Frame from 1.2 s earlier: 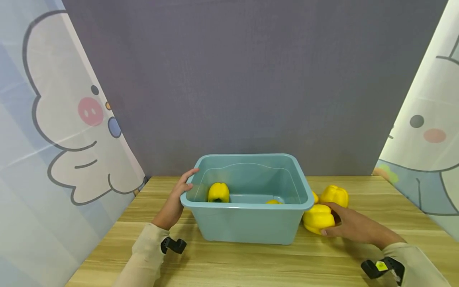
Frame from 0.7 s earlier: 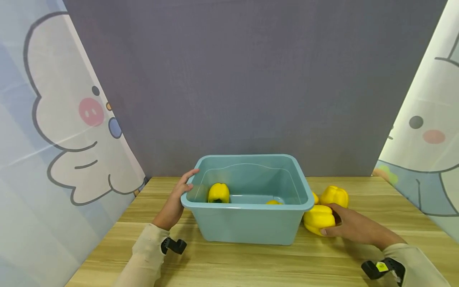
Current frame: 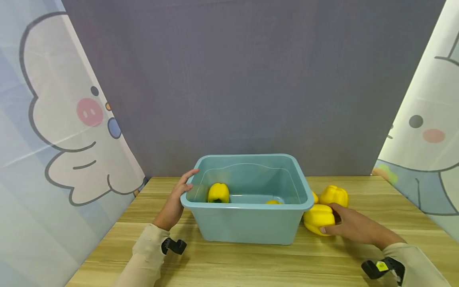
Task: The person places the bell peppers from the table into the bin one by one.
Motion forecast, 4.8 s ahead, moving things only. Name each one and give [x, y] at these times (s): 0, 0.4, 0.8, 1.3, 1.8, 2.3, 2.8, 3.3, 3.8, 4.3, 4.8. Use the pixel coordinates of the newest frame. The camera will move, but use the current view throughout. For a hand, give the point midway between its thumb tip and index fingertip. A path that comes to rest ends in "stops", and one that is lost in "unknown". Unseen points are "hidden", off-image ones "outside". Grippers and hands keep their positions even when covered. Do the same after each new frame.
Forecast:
yellow bell pepper: [318, 219] [319, 219] [319, 219] [318, 219] [319, 218] [319, 217] [319, 214] [321, 211] [322, 208] [324, 207] [326, 204]
right hand: [327, 223] [327, 221] [326, 221] [324, 221] [324, 220] [324, 217] [325, 213] [327, 209] [330, 205] [331, 203] [333, 201]

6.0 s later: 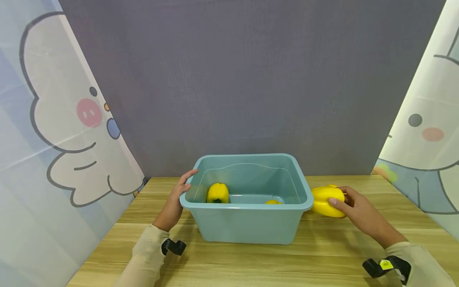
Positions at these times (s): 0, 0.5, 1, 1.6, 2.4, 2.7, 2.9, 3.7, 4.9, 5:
yellow bell pepper: [328, 201] [330, 200] [332, 196] [332, 195] [330, 193] [330, 193] [331, 193] [332, 190] [318, 175] [316, 175]

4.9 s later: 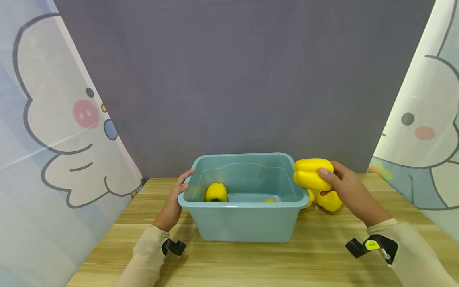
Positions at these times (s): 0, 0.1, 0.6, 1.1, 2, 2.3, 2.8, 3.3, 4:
yellow bell pepper: [313, 174] [312, 173] [306, 168] [304, 164] [299, 162] [295, 163] [289, 159] [277, 154] hidden
right hand: [323, 171] [320, 170] [315, 165] [313, 162] [306, 157] [302, 158] [294, 153] [282, 148] unknown

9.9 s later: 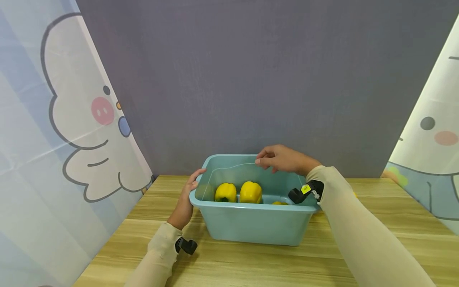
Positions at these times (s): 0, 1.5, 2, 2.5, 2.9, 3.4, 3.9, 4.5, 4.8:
right hand: [258, 162] [324, 168] [328, 177] [329, 181] [325, 185] [321, 190] [316, 195] [310, 200] [311, 200]

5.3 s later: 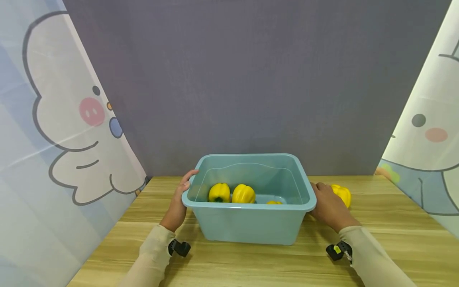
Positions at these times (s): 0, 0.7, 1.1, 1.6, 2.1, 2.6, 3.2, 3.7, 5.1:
yellow bell pepper: hidden hidden [315, 193] [315, 191] [315, 183] [319, 179] [321, 176] [323, 174] [325, 166]
right hand: [308, 198] [307, 199] [310, 197] [312, 193] [314, 186] [324, 179] [331, 176] [334, 173] [338, 165]

